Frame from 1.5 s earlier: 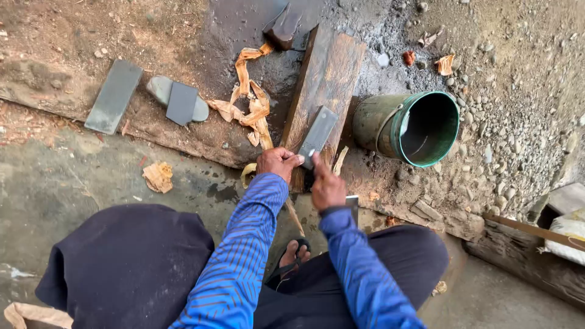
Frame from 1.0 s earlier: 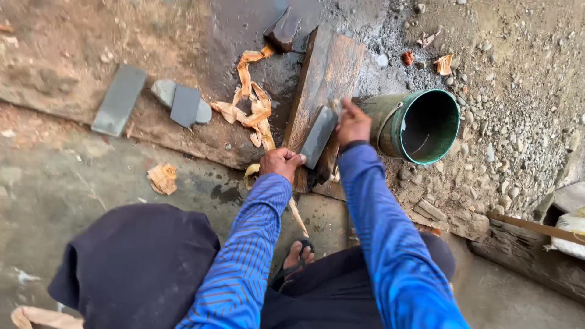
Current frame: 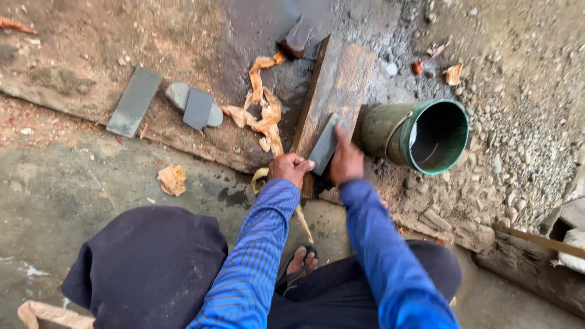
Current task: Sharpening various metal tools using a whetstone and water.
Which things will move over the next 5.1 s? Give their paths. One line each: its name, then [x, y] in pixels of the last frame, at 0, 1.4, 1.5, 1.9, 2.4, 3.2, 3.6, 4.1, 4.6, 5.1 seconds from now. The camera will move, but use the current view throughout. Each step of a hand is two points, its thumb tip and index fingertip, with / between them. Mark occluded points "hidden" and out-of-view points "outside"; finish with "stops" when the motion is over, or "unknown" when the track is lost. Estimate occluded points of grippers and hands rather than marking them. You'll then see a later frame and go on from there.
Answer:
narrow chisel with yellow handle: [343, 146] [340, 149] [340, 155] [328, 170] [341, 131] [362, 156] [346, 151] [335, 172] [348, 147] [345, 151]
left hand: [311, 164]/[303, 164] [311, 165]/[303, 165] [311, 166]/[303, 165] [310, 164]/[302, 164] [310, 165]/[301, 165] [312, 166]/[303, 165] [318, 175]/[309, 168] stops
right hand: [340, 144]/[338, 126] [335, 154]/[338, 139] [336, 159]/[337, 145] [328, 174]/[326, 161] [340, 143]/[335, 133] [358, 142]/[351, 130] [344, 156]/[339, 143] [337, 181]/[333, 164] [348, 150]/[343, 136] [348, 159]/[343, 147]

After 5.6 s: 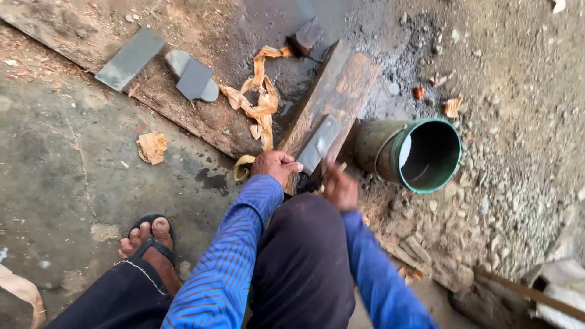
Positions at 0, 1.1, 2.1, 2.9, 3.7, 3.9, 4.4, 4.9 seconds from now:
narrow chisel with yellow handle: [329, 167] [330, 150] [366, 182] [346, 176] [342, 179] [340, 179] [344, 219] [314, 238]
wide chisel with wooden handle: [336, 237] [336, 237] [336, 237] [336, 237] [336, 237] [336, 237] [336, 237] [339, 253]
left hand: [300, 168]/[291, 163] [298, 163]/[289, 158] [371, 156]/[372, 169] [346, 146]/[351, 142] [286, 113]/[306, 122] [313, 136]/[332, 143] [351, 194]/[353, 199] [324, 217]/[328, 223]
right hand: [333, 170]/[329, 158] [334, 152]/[329, 139] [378, 165]/[369, 172] [374, 141]/[360, 142] [344, 191]/[338, 190] [341, 190]/[338, 188] [347, 218]/[341, 215] [331, 244]/[349, 239]

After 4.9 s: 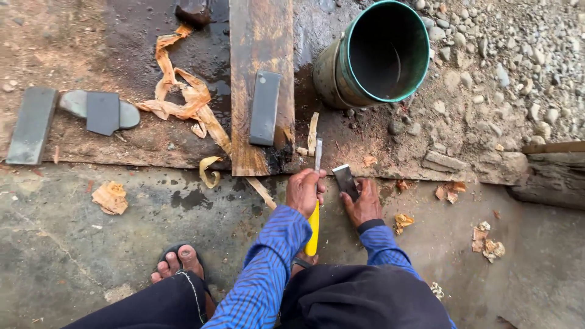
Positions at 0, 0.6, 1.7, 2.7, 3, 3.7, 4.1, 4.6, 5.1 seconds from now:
narrow chisel with yellow handle: [315, 196] [292, 176] [290, 175] [294, 174] [291, 170] [292, 171] [291, 169] [293, 164] [289, 159]
wide chisel with wooden handle: [354, 199] [321, 186] [294, 171] [300, 177] [297, 169] [301, 180] [297, 169] [302, 185] [301, 186]
left hand: [314, 172]/[323, 176] [288, 156]/[296, 153] [285, 157]/[294, 164] [289, 156]/[298, 162] [288, 157]/[296, 165] [286, 152]/[294, 158] [287, 154]/[296, 162] [290, 156]/[299, 159] [287, 147]/[289, 147]
right hand: [343, 195]/[358, 182] [310, 180]/[321, 147] [296, 157]/[300, 136] [299, 157]/[299, 140] [297, 154]/[299, 139] [299, 158]/[302, 141] [298, 155]/[301, 139] [301, 168]/[304, 150] [297, 157]/[302, 139]

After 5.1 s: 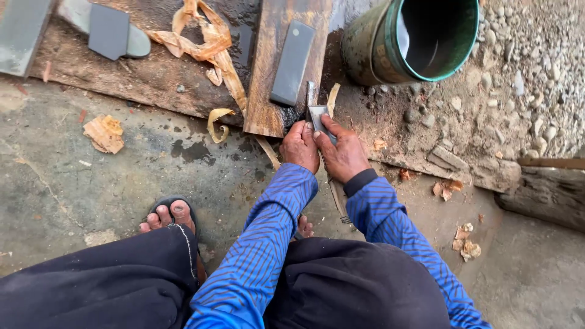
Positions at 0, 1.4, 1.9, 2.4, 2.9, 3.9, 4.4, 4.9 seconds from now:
wide chisel with wooden handle: [331, 164] [329, 160] [327, 150] [330, 146] [333, 161] [330, 158] [331, 157] [330, 145]
left hand: [308, 122]/[310, 122] [308, 117]/[307, 123] [308, 115]/[307, 121] [307, 116]/[307, 123] [309, 120]/[318, 131] [310, 121]/[319, 135] [307, 117]/[317, 135] [306, 119]/[314, 136]
right hand: [319, 133]/[326, 116] [318, 127]/[325, 111] [319, 128]/[325, 112] [323, 117]/[330, 101] [321, 135]/[326, 117] [321, 130]/[328, 113] [323, 132]/[329, 116] [320, 126]/[325, 109]

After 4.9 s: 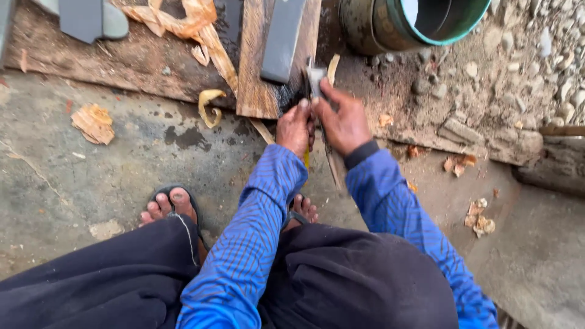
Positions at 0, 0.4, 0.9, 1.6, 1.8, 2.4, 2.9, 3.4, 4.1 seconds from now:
wide chisel with wooden handle: [329, 131] [331, 152] [326, 144] [328, 140] [329, 142] [327, 131] [326, 127] [326, 134] [330, 132]
right hand: [318, 111]/[324, 93] [319, 119]/[323, 101] [320, 116]/[326, 96] [319, 105]/[323, 88] [320, 106]/[324, 89] [319, 98]/[323, 80] [318, 94]/[323, 79] [317, 97]/[322, 81] [321, 101]/[326, 83]

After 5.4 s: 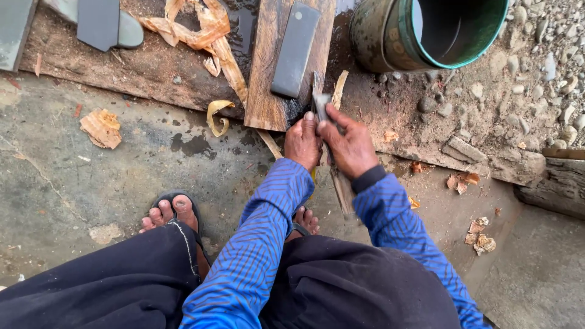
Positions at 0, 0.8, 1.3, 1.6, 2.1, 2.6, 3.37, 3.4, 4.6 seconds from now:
narrow chisel with yellow handle: [314, 132] [316, 135] [313, 137] [313, 139] [312, 136] [313, 137] [325, 139] [326, 138] [436, 117]
wide chisel with wooden handle: [335, 156] [337, 155] [332, 158] [334, 163] [334, 163] [330, 161] [354, 185] [356, 186] [366, 216]
left hand: [308, 112]/[320, 130] [308, 114]/[319, 136] [301, 111]/[316, 135] [300, 113]/[315, 136] [300, 114]/[317, 136] [303, 115]/[318, 138] [351, 137]/[343, 138] [353, 138]/[346, 141] [414, 109]/[400, 145]
right hand: [322, 123]/[327, 105] [329, 123]/[331, 104] [319, 126]/[322, 105] [323, 133]/[326, 112] [323, 137]/[328, 117] [321, 128]/[327, 108] [340, 171]/[365, 149] [340, 172]/[366, 151] [456, 63]/[444, 59]

